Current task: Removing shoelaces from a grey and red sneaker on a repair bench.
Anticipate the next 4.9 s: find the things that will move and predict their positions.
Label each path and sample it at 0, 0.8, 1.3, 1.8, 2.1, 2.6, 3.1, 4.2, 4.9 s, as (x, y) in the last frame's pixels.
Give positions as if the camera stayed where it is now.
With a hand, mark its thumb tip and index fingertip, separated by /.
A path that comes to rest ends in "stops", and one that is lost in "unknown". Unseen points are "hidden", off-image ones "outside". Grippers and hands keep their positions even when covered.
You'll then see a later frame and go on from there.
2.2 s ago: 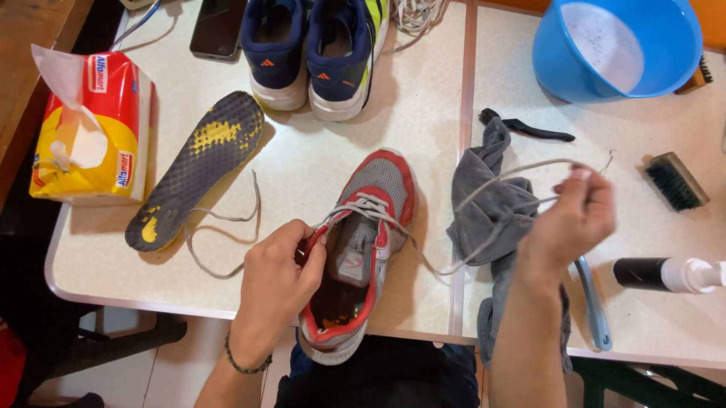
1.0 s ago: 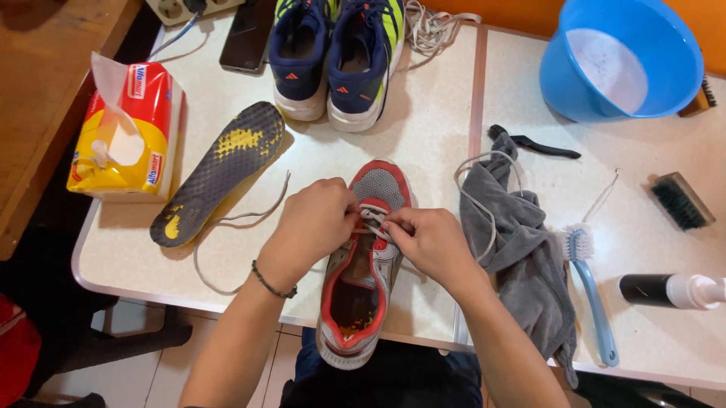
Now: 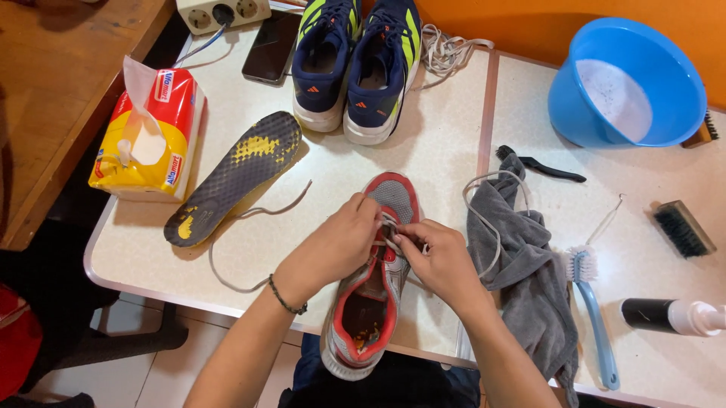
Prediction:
grey and red sneaker: (372, 272) (384, 298) (372, 281) (359, 279) (362, 279) (366, 281) (369, 279) (364, 282) (403, 252)
grey shoelace: (388, 230) (395, 274) (382, 243) (364, 237) (368, 239) (368, 240) (372, 238) (369, 234) (428, 217)
left hand: (376, 223)/(375, 221) (372, 283)/(357, 279) (344, 227)/(329, 217) (314, 212)/(282, 189) (277, 210)/(269, 203) (241, 217)/(219, 221) (200, 222)/(225, 237) (338, 235)/(343, 217) (250, 220)/(234, 217)
right hand: (397, 237)/(391, 227) (443, 270)/(458, 288) (506, 252)/(485, 267) (546, 258)/(504, 266) (569, 267)/(529, 250) (567, 261)/(562, 265) (594, 266)/(577, 232) (399, 248)/(395, 240) (469, 232)/(472, 231)

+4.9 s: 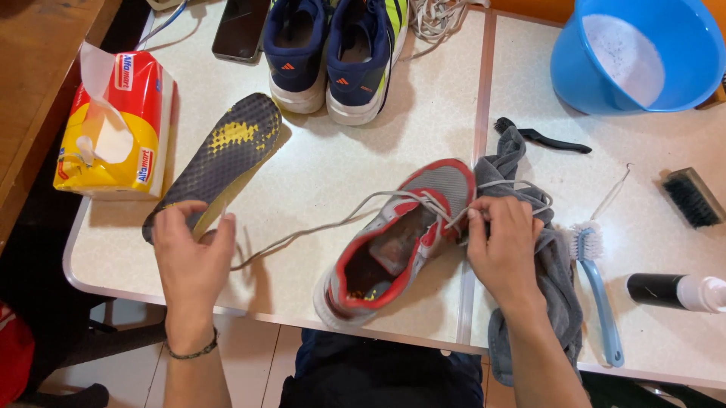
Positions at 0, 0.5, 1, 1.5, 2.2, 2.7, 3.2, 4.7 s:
grey and red sneaker: (397, 240) (380, 249) (387, 247) (411, 264) (431, 268) (415, 288) (416, 269) (428, 251)
grey shoelace: (422, 202) (388, 198) (391, 198) (373, 229) (352, 249) (354, 266) (350, 224) (276, 281)
left hand: (230, 216)/(212, 214) (373, 257)/(332, 287) (369, 198)/(369, 187) (307, 194)/(296, 222) (318, 274)/(313, 220) (315, 249)/(319, 259) (350, 242)/(345, 210) (297, 317)/(295, 336)
right hand: (467, 216)/(470, 214) (411, 276)/(412, 281) (392, 270)/(421, 224) (477, 276)/(472, 257) (483, 272)/(482, 271) (482, 281)/(478, 271) (474, 280)/(471, 271) (440, 333)/(486, 260)

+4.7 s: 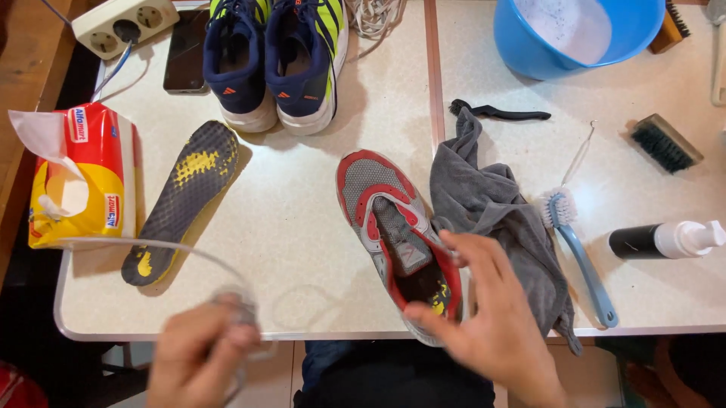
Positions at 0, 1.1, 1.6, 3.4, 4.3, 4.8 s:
grey shoelace: (233, 300) (378, 110) (366, 101) (366, 101) (380, 103) hidden
bundle of whitish shoelaces: (374, 17) (374, 17) (366, 9) outside (395, 81) hidden
left hand: (249, 332)/(256, 351) (354, 298)/(348, 283) (342, 285)/(336, 279) (347, 287)/(340, 282) stops
right hand: (408, 323)/(441, 244) (398, 123)/(399, 82) (369, 24)/outside (401, 9)/outside (382, 66)/(371, 57) unknown

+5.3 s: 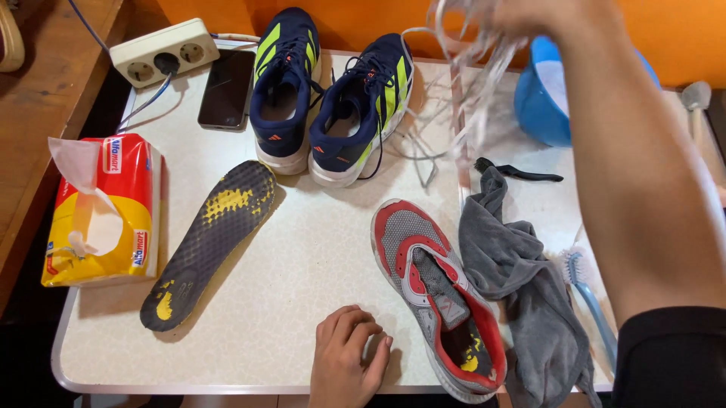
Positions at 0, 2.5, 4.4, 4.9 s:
left hand: (389, 340)/(380, 333) (359, 333)/(351, 327) unknown

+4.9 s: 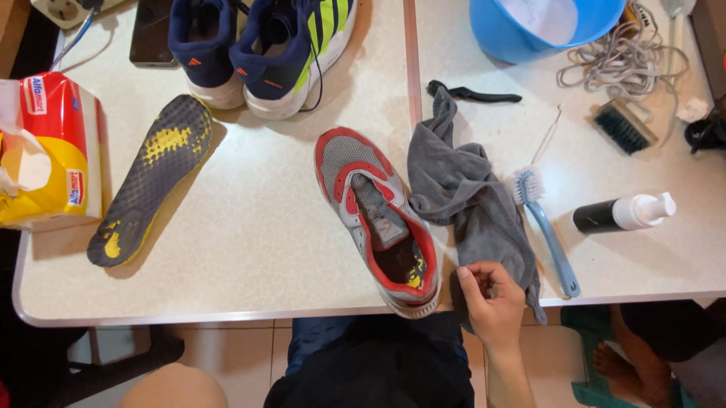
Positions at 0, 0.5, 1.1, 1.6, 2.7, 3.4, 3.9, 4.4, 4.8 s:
grey and red sneaker: (378, 221) (378, 221) (378, 221) (365, 206) (351, 204) stops
black and yellow insole: (402, 263) (402, 263) (402, 263) (402, 263) (402, 263) (402, 263) (402, 263) (402, 263) (351, 219)
right hand: (465, 271)/(466, 275) (456, 277)/(455, 279) (400, 295)/(397, 283) (402, 281)/(397, 274) (395, 268)/(402, 267) (387, 262)/(398, 261) (387, 259)/(394, 261) (385, 257)/(387, 259) (347, 244)/(340, 244)

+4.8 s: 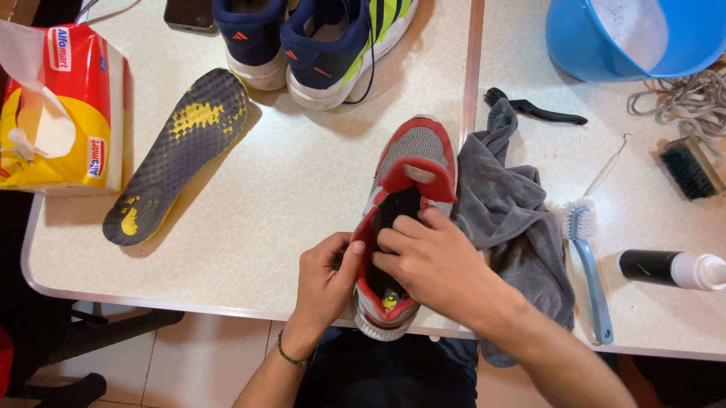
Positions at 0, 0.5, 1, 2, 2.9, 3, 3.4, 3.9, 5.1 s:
black and yellow insole: (394, 232) (394, 237) (394, 237) (389, 261) (385, 248) (387, 249) (420, 256) (153, 286) (148, 161)
left hand: (358, 241)/(370, 249) (356, 242)/(365, 246) (356, 242)/(364, 245) (352, 240)/(361, 242) (353, 242)/(359, 246) (354, 242)/(360, 245) (368, 279)/(349, 228) (66, 355)/(52, 335) (294, 273)/(294, 297)
right hand: (391, 263)/(383, 261) (395, 263)/(380, 248) (400, 259)/(390, 250) (395, 251)/(384, 249) (387, 255)/(383, 253) (399, 240)/(384, 243) (421, 241)/(414, 216) (438, 312)/(446, 276) unknown

